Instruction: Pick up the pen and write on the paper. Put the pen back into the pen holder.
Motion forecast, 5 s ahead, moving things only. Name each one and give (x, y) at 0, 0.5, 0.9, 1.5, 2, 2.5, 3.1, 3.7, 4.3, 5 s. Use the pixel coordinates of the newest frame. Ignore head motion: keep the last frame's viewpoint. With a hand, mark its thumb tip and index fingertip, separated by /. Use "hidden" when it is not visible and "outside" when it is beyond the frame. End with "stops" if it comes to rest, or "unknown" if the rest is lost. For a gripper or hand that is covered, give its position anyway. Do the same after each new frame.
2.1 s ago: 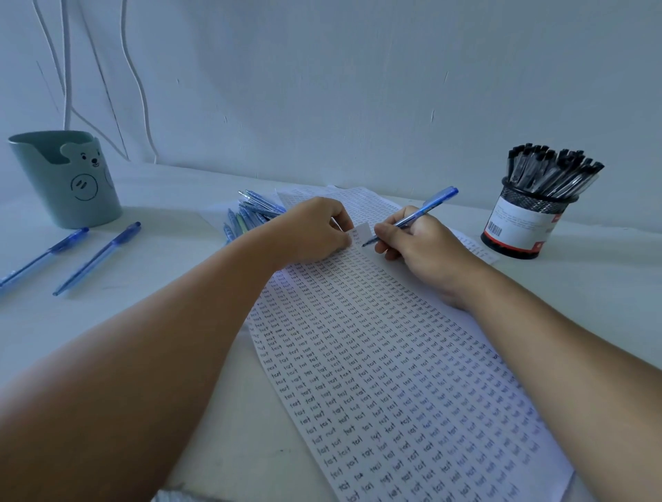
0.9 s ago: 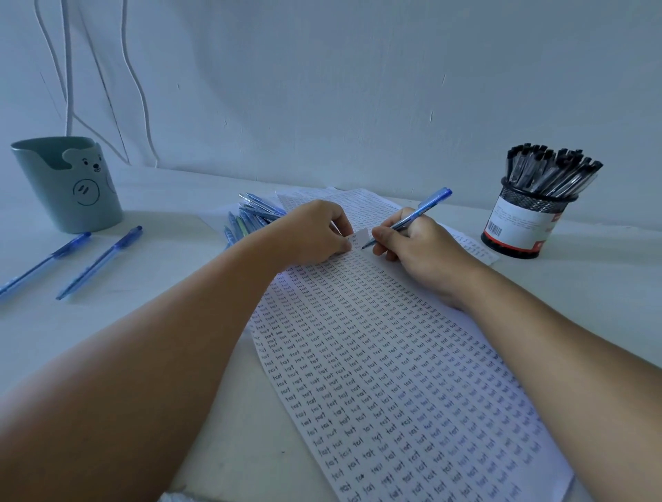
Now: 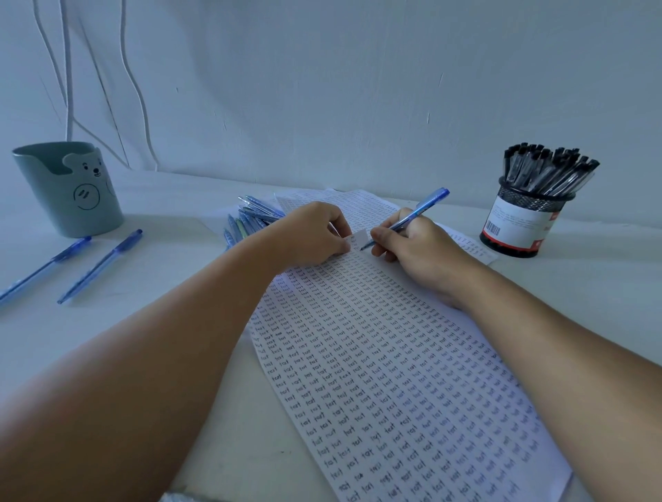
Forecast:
blue ballpoint pen: (405, 219) (456, 204) (422, 193) (360, 213) (380, 183) (212, 177) hidden hidden hidden (126, 263)
blue ballpoint pen: hidden hidden hidden hidden hidden (223, 286) (220, 298) (201, 295) (255, 220) (337, 212)
paper sheet covered in handwriting: (397, 366) (392, 355) (390, 356) (386, 374) stops
left hand: (352, 245)/(349, 241) (354, 217)/(353, 217) (354, 219)/(353, 219) (353, 227)/(348, 228) (373, 212)/(384, 217) (234, 133)/(229, 161) (152, 244)/(145, 222) (192, 271)/(183, 276) (253, 202)/(255, 200) (351, 275)/(325, 238)
right hand: (374, 226)/(374, 234) (413, 197)/(401, 211) (405, 189)/(404, 189) (366, 215)/(353, 210) (377, 196)/(390, 144) (314, 259)/(312, 203) (214, 279)/(186, 290) (218, 279)/(187, 280) (251, 239)/(235, 218) (390, 142)/(373, 176)

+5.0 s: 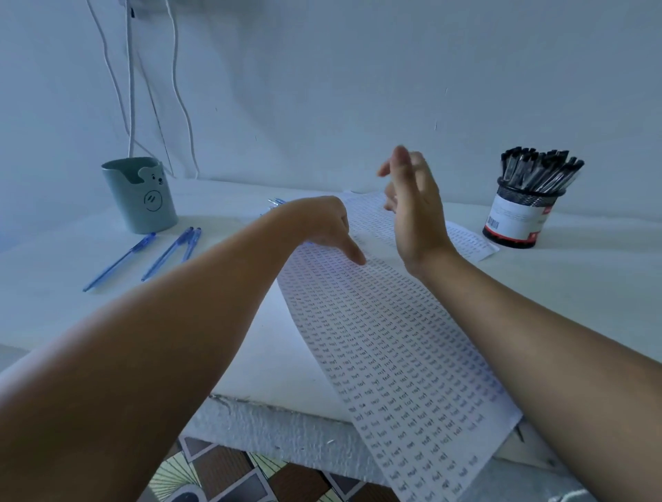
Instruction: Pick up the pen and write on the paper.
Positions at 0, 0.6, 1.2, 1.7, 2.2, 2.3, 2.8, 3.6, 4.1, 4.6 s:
blue ballpoint pen: (354, 209) (407, 203) (410, 216) (410, 214) (410, 216) (409, 218) (406, 219) (406, 219) (418, 214) (410, 217)
left hand: (366, 262)/(344, 232) (370, 266)/(350, 244) (366, 264)/(356, 234) (369, 263)/(372, 224) (368, 262)/(373, 226) (369, 263)/(372, 232) (368, 262)/(368, 235) (368, 261)/(371, 235) (362, 267)/(368, 226) (367, 262)/(369, 230)
right hand: (395, 153)/(383, 179) (404, 188)/(393, 199) (374, 225)/(378, 231) (375, 223)/(379, 229) (378, 227)/(381, 234) (377, 228)/(379, 234) (373, 229)/(376, 234) (374, 231)/(377, 238) (384, 223)/(387, 229) (378, 228)/(380, 234)

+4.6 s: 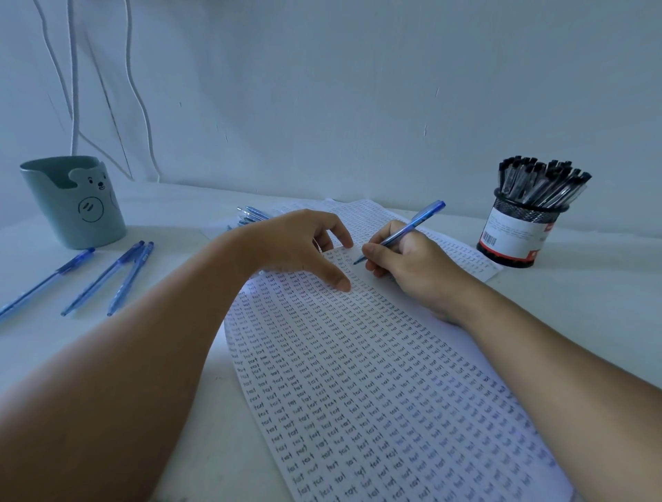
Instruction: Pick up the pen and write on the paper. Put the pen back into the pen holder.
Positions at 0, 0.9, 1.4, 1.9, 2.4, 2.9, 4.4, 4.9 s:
blue ballpoint pen: (400, 233) (397, 234) (397, 234) (399, 233) (427, 229) (371, 206) (160, 281) (154, 283)
paper sheet covered in handwriting: (383, 384) (383, 384) (383, 384) (383, 384) (383, 384) (383, 384) (383, 384) (371, 410)
left hand: (350, 286)/(353, 247) (349, 286)/(352, 249) (349, 286)/(353, 248) (349, 287)/(353, 249) (348, 285)/(357, 240) (349, 286)/(355, 242) (208, 246)/(198, 226) (247, 265)/(255, 253)
right hand: (364, 244)/(366, 251) (362, 246)/(365, 254) (362, 246)/(365, 253) (364, 245)/(366, 253) (398, 227)/(384, 239) (376, 213)/(373, 225) (254, 261)/(246, 248) (283, 264)/(278, 248)

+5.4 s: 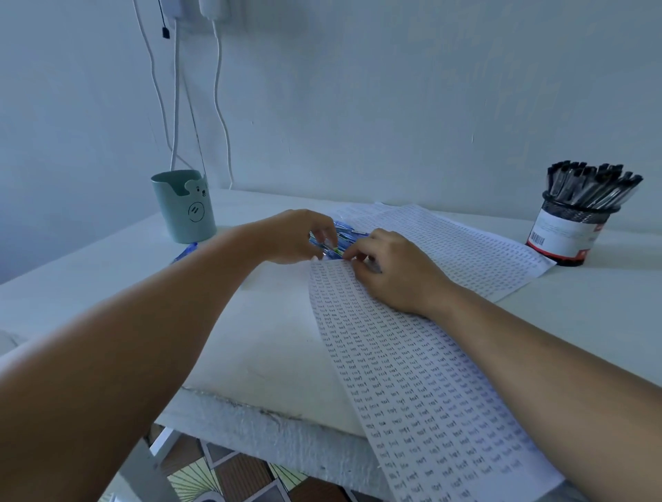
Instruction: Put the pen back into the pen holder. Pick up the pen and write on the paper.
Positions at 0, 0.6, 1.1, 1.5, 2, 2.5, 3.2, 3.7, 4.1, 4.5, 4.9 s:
green and white pen: (333, 248) (342, 255) (363, 225) (382, 198) (389, 233) (395, 209) (419, 226) (466, 209) (494, 235) (494, 249) (486, 239)
paper sheet covered in handwriting: (419, 375) (419, 375) (419, 375) (419, 375) (419, 375) (419, 375) (419, 375) (419, 375) (456, 375) (456, 375) (453, 367)
left hand: (320, 254)/(333, 247) (340, 245)/(350, 251) (352, 258)/(361, 257) (363, 203)/(369, 201) (406, 181)/(391, 215) (363, 170)/(363, 184) (413, 190)/(417, 200) (405, 270)/(389, 245) (403, 263)/(388, 256) (420, 255)/(409, 254) (418, 249)/(409, 258)
right hand: (352, 261)/(345, 258) (357, 254)/(362, 256) (383, 238)/(379, 225) (393, 231)/(384, 220) (409, 228)/(389, 218) (401, 223)/(393, 206) (394, 209)/(384, 221) (442, 200)/(434, 200) (442, 224)/(441, 239) (432, 246)/(436, 252) (437, 238)/(436, 248)

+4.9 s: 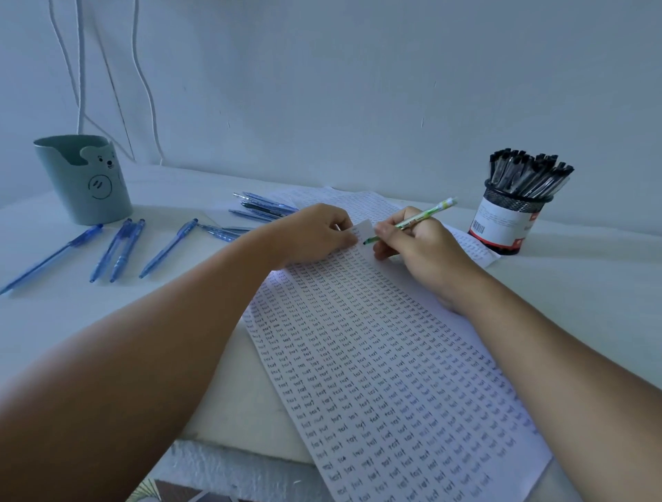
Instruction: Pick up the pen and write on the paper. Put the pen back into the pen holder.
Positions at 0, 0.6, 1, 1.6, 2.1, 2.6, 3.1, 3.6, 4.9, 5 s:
green and white pen: (410, 221) (408, 227) (404, 229) (403, 229) (404, 230) (404, 230) (422, 221) (407, 201) outside outside
left hand: (360, 235)/(351, 245) (362, 240)/(351, 244) (361, 244)/(348, 244) (360, 244)/(348, 245) (359, 236)/(349, 243) (358, 237)/(348, 244) (358, 239)/(349, 240) (360, 240)/(352, 229) outside outside
right hand: (378, 224)/(377, 235) (374, 232)/(376, 239) (371, 234)/(374, 243) (371, 235)/(374, 244) (372, 234)/(375, 243) (372, 233)/(375, 242) (388, 225)/(395, 237) (405, 210)/(401, 228) outside outside

